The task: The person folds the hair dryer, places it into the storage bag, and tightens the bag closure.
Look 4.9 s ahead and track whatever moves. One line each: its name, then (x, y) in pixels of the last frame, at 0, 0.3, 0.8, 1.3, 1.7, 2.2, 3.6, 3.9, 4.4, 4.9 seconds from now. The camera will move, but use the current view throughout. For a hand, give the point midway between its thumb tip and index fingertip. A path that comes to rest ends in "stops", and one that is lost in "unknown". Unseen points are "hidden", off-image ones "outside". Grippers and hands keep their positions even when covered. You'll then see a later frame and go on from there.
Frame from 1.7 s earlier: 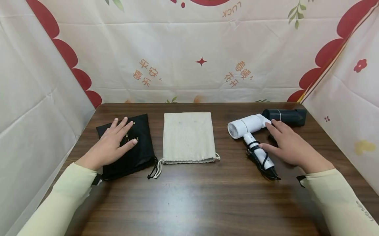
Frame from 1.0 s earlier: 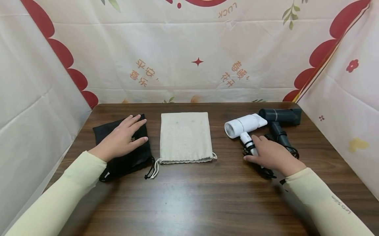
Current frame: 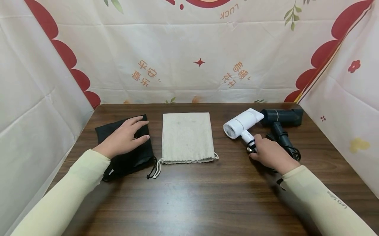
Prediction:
white folding hair dryer: (245, 130) (239, 128) (231, 125) (221, 121) (213, 120) (201, 118) (189, 117) stops
left hand: (154, 130) (158, 129) (170, 130) (182, 128) (188, 127) (198, 127) (192, 120) stops
right hand: (259, 149) (256, 145) (249, 141) (241, 138) (234, 138) (223, 136) (216, 128) stops

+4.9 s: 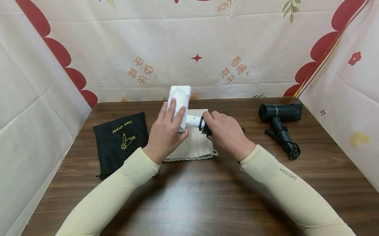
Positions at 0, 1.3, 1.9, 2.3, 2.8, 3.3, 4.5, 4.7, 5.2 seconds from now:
white folding hair dryer: (185, 115) (186, 119) (184, 119) (184, 119) (185, 119) (186, 121) (189, 126) (189, 127) (194, 130)
left hand: (191, 117) (190, 121) (189, 121) (189, 122) (189, 123) (190, 126) (190, 134) (190, 135) (193, 137)
right hand: (214, 127) (214, 131) (213, 130) (212, 131) (212, 131) (214, 132) (211, 136) stops

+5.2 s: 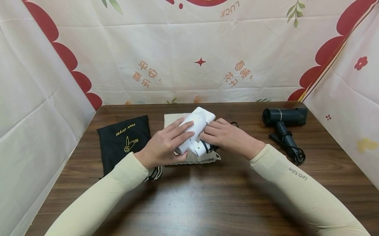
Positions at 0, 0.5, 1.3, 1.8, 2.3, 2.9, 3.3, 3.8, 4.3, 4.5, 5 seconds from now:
right hand: (213, 139) (213, 134) (212, 135) (213, 129) (214, 131) (212, 134) (212, 134) (213, 136) stops

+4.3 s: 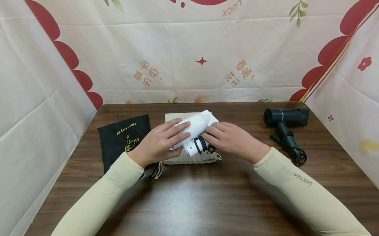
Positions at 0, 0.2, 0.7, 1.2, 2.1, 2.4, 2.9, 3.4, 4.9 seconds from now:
white folding hair dryer: (198, 132) (199, 133) (199, 133) (202, 131) (209, 128) (210, 128) (214, 126) (215, 125) (211, 134)
beige drawstring bag: (190, 139) (190, 139) (190, 139) (190, 139) (189, 138) (189, 138) (188, 137) (187, 135) (187, 130)
left hand: (192, 141) (192, 142) (191, 142) (178, 138) (192, 159) (191, 153) (191, 145) (188, 135) (193, 127)
right hand: (215, 138) (216, 138) (215, 138) (221, 138) (227, 139) (228, 139) (231, 139) (233, 138) (230, 147)

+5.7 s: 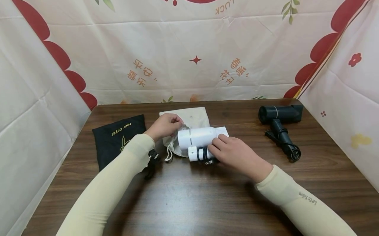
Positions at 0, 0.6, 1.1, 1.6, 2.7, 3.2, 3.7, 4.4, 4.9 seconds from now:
beige drawstring bag: (185, 127) (186, 128) (184, 126) (183, 124) (180, 123) (181, 123) stops
right hand: (220, 154) (216, 161) (213, 160) (210, 158) (211, 165) (213, 161) (210, 163) (208, 158) (207, 153)

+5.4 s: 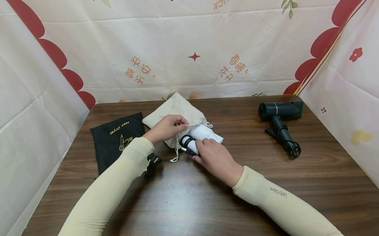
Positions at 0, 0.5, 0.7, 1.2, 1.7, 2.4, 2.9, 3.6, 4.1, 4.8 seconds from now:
white folding hair dryer: (199, 138) (199, 140) (199, 139) (198, 138) (199, 133) (198, 130) (196, 129) (194, 133) (195, 134) (188, 135)
left hand: (194, 127) (195, 128) (195, 128) (194, 129) (194, 129) (192, 127) (192, 127) (191, 128) (191, 131) (186, 131)
right hand: (204, 154) (207, 154) (207, 155) (207, 152) (208, 144) (207, 138) (204, 135) (201, 138) (202, 127) (196, 131)

